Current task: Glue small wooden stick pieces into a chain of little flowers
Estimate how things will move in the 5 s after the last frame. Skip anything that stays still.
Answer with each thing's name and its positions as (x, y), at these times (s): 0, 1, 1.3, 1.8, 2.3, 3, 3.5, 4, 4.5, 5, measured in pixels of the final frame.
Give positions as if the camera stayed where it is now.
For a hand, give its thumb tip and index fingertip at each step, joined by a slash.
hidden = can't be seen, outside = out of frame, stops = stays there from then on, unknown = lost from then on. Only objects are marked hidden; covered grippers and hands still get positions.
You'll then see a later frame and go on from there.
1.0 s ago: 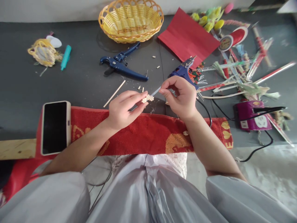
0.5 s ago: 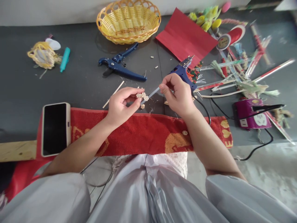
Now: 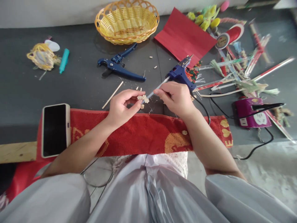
right hand: (155, 90)/(165, 99) (148, 105)/(151, 104) (147, 107)/(150, 99) (149, 103)/(149, 98) (149, 104)/(149, 100) (147, 101)/(148, 99) (152, 101)/(147, 101) (154, 101)/(146, 95) (147, 103)/(146, 96) (150, 99)/(150, 95)

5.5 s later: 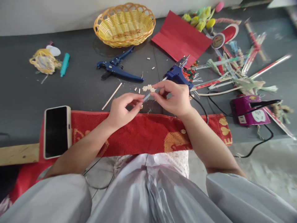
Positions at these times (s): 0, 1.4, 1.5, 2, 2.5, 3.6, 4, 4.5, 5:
chain of small wooden flowers: (149, 89) (144, 100) (144, 100) (144, 101) (143, 98) (143, 99) stops
right hand: (151, 93)/(152, 90) (145, 103)/(147, 100) (146, 103)/(147, 100) (145, 103)/(147, 100) (146, 102)/(146, 98) (146, 103)/(146, 99) (144, 104)/(146, 99) (146, 102)/(147, 101) (146, 102)/(147, 102)

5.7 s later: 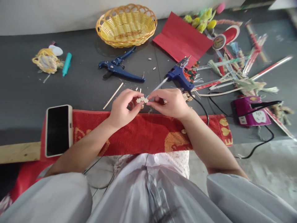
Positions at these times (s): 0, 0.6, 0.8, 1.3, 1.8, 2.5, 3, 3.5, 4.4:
chain of small wooden flowers: (142, 100) (143, 100) (144, 100) (144, 100) (145, 97) (145, 98) (142, 96) (139, 94) (136, 89)
left hand: (142, 102)/(143, 97) (142, 103)/(143, 97) (142, 103)/(144, 97) (142, 102)/(144, 96) (142, 101)/(142, 95) (143, 103)/(141, 98) (141, 100)/(140, 94) (138, 99)/(139, 92) (135, 93)/(134, 89)
right hand: (147, 103)/(148, 100) (147, 103)/(148, 99) (147, 103)/(148, 99) (146, 103)/(148, 99) (148, 101)/(149, 97) (147, 101)/(148, 97) (150, 102)/(142, 94) (155, 102)/(141, 95) (155, 100)/(142, 93)

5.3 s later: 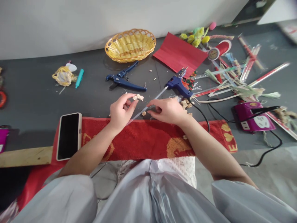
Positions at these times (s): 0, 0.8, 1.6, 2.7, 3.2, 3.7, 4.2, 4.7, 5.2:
chain of small wooden flowers: (138, 97) (139, 102) (139, 106) (141, 107) stops
small wooden flower piece: hidden hidden (179, 106) (156, 106) (156, 108) (151, 109) (151, 106) stops
left hand: (137, 101)/(135, 97) (139, 103)/(136, 105) (139, 104)/(137, 110) (144, 110)/(139, 105) (145, 109)/(140, 104) (145, 110)/(145, 104) (147, 110)/(143, 105) stops
right hand: (150, 111)/(147, 107) (170, 95)/(169, 97) (179, 106)/(183, 107) (156, 109)/(154, 106) (157, 110)/(153, 109) (154, 111)/(148, 106) (151, 110)/(151, 105) (148, 110)/(150, 105) (146, 109)/(149, 105)

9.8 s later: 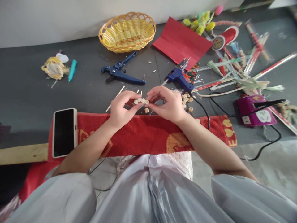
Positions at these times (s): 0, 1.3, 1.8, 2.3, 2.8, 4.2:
left hand: (144, 104)/(141, 98) (144, 104)/(141, 97) (144, 103)/(140, 94) (143, 105)/(143, 95) (143, 103)/(142, 95) (144, 106)/(145, 94)
right hand: (144, 106)/(147, 97) (146, 105)/(147, 99) (147, 106)/(146, 101) (147, 99)/(146, 98) (142, 105)/(147, 108) (144, 101)/(144, 102)

